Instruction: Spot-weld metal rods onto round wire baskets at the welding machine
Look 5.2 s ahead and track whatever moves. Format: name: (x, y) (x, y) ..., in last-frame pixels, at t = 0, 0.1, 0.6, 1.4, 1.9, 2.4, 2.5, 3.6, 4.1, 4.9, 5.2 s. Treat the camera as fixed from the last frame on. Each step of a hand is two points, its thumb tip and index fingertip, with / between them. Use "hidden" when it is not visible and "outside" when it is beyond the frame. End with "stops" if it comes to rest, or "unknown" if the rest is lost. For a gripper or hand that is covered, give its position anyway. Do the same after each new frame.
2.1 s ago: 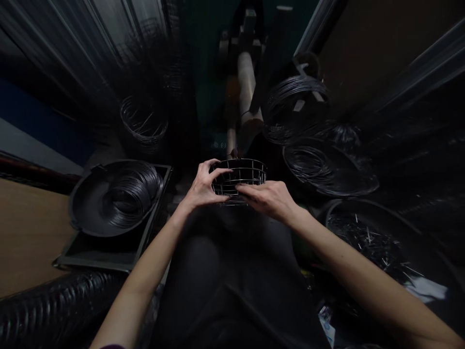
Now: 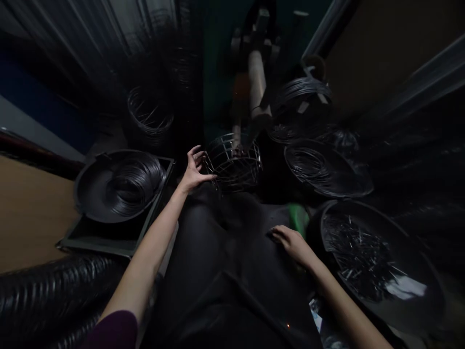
round wire basket: (233, 163) (229, 173) (238, 178) (241, 171) (237, 172) (235, 160) (236, 158) (228, 150) (232, 160) (242, 183) (244, 184)
short metal rod: (270, 234) (270, 223) (238, 186) (241, 170) (244, 166) hidden hidden hidden hidden hidden hidden
short metal rod: hidden hidden hidden hidden hidden hidden hidden hidden (363, 239) (275, 229) (253, 202)
left hand: (217, 179)/(198, 149) (215, 186)/(201, 154) (224, 193)/(234, 169) (228, 181)/(236, 157) (227, 175)/(233, 152) (227, 160)/(230, 136) (228, 158)/(230, 133) (213, 174)/(206, 140) unknown
right hand: (271, 231)/(268, 235) (273, 223)/(267, 220) (243, 194)/(237, 185) (247, 176)/(242, 174) (248, 171)/(246, 167) (250, 156)/(249, 155) (249, 154)/(248, 152) (327, 221)/(331, 222) (362, 242)/(361, 239) (284, 228)/(285, 229) (258, 209)/(255, 208)

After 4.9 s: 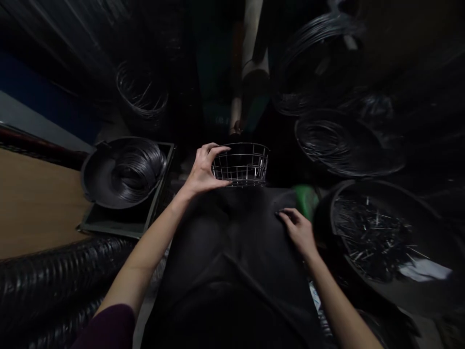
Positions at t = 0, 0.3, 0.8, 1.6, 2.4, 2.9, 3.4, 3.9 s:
round wire basket: (240, 165) (243, 166) (238, 160) (238, 149) (233, 143) (234, 136) (229, 158) (237, 156)
short metal rod: (278, 213) (252, 186) (234, 168) (236, 151) (242, 138) hidden hidden hidden
short metal rod: hidden hidden hidden hidden hidden hidden (260, 181) (237, 161)
left hand: (232, 182)/(228, 149) (232, 182)/(236, 160) (227, 175)/(227, 151) (230, 160)/(230, 134) (229, 146)/(227, 120) (220, 150)/(209, 113) (217, 170)/(213, 140) (226, 168)/(230, 143)
right hand: (288, 212)/(290, 213) (257, 193)/(255, 192) (239, 173)/(233, 166) (241, 156)/(236, 150) (248, 140)/(246, 139) (287, 149)/(271, 156) (258, 191)/(255, 182) (243, 169)/(235, 161)

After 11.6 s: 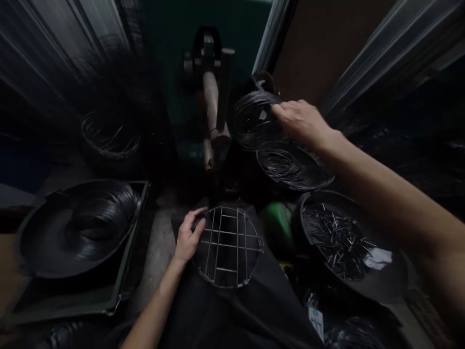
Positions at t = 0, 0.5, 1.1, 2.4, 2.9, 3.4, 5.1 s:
round wire basket: (227, 246) (230, 265) (230, 245) (245, 242) (245, 242) (237, 245) (252, 232)
large wire ring: hidden (233, 222) (231, 239) (244, 241) (244, 241) (239, 249) (251, 234)
small wire ring: hidden hidden hidden (98, 224) (94, 230) (41, 278) (237, 247)
left hand: (204, 217)/(206, 209) (202, 220)/(208, 210) (203, 229)/(203, 219) (111, 231)/(102, 231) (89, 237)/(91, 241) (31, 267)/(46, 257) (219, 218)/(222, 212)
right hand: (281, 120)/(277, 125) (256, 207)/(249, 190) (255, 224)/(248, 216) unknown

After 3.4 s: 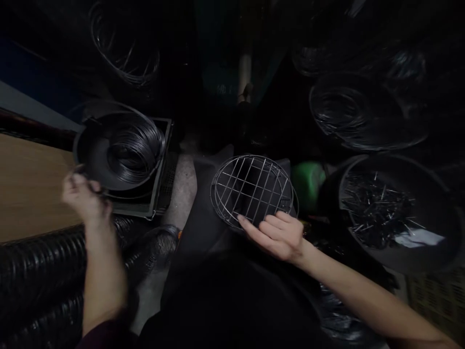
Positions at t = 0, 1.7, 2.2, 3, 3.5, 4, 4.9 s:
round wire basket: (254, 192) (271, 184) (274, 184) (257, 190) (252, 189) (254, 184) (232, 186)
large wire ring: (254, 196) (270, 185) (272, 186) (256, 191) (251, 190) (254, 185) (231, 187)
small wire ring: (89, 184) (255, 193) (256, 194) (251, 194) (254, 193) (253, 192) (247, 195)
left hand: (77, 175)/(88, 170) (242, 162)/(246, 157) (242, 165)/(247, 159) (239, 164)/(242, 156) (246, 164)/(250, 156) (243, 163)/(248, 155) (242, 165)/(250, 157)
right hand: (246, 226)/(233, 226) (254, 235)/(281, 216) (245, 233)/(282, 218) (292, 210)/(295, 198) (280, 216)/(291, 199) (277, 219)/(285, 207) (299, 223)/(315, 208)

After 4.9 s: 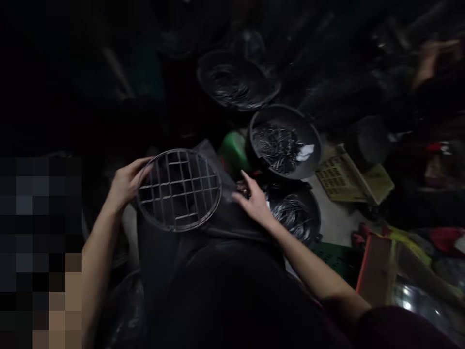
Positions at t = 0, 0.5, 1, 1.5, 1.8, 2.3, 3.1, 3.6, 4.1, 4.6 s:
round wire basket: (179, 189) (185, 160) (186, 167) (182, 166) (179, 167) (162, 149) (136, 120) (135, 126) (123, 115) (131, 112)
large wire ring: (179, 190) (184, 154) (185, 160) (179, 158) (176, 159) (157, 139) (128, 109) (128, 112) (115, 101) (124, 102)
small wire ring: (179, 192) (186, 166) (188, 173) (184, 174) (182, 175) (166, 158) (141, 130) (140, 136) (131, 127) (138, 123)
short metal rod: hidden hidden hidden (228, 175) (189, 179) (159, 156) (132, 124) (147, 115) hidden hidden
left hand: (157, 168)/(162, 157) (158, 182)/(176, 164) (183, 193)/(166, 162) (177, 188)/(154, 154) (179, 185)/(162, 154) (155, 172)/(139, 137) (136, 143)/(108, 105) (131, 139)/(84, 88) (124, 122)/(59, 58) (113, 140)/(60, 104)
right hand: (236, 189)/(242, 171) (264, 150)/(263, 147) (259, 144)/(270, 151) (233, 169)/(236, 169) (193, 179)/(193, 177) (167, 163)/(156, 159) (144, 133)/(129, 128) (144, 121)/(146, 116) (132, 98)/(149, 103) (199, 133)/(201, 147)

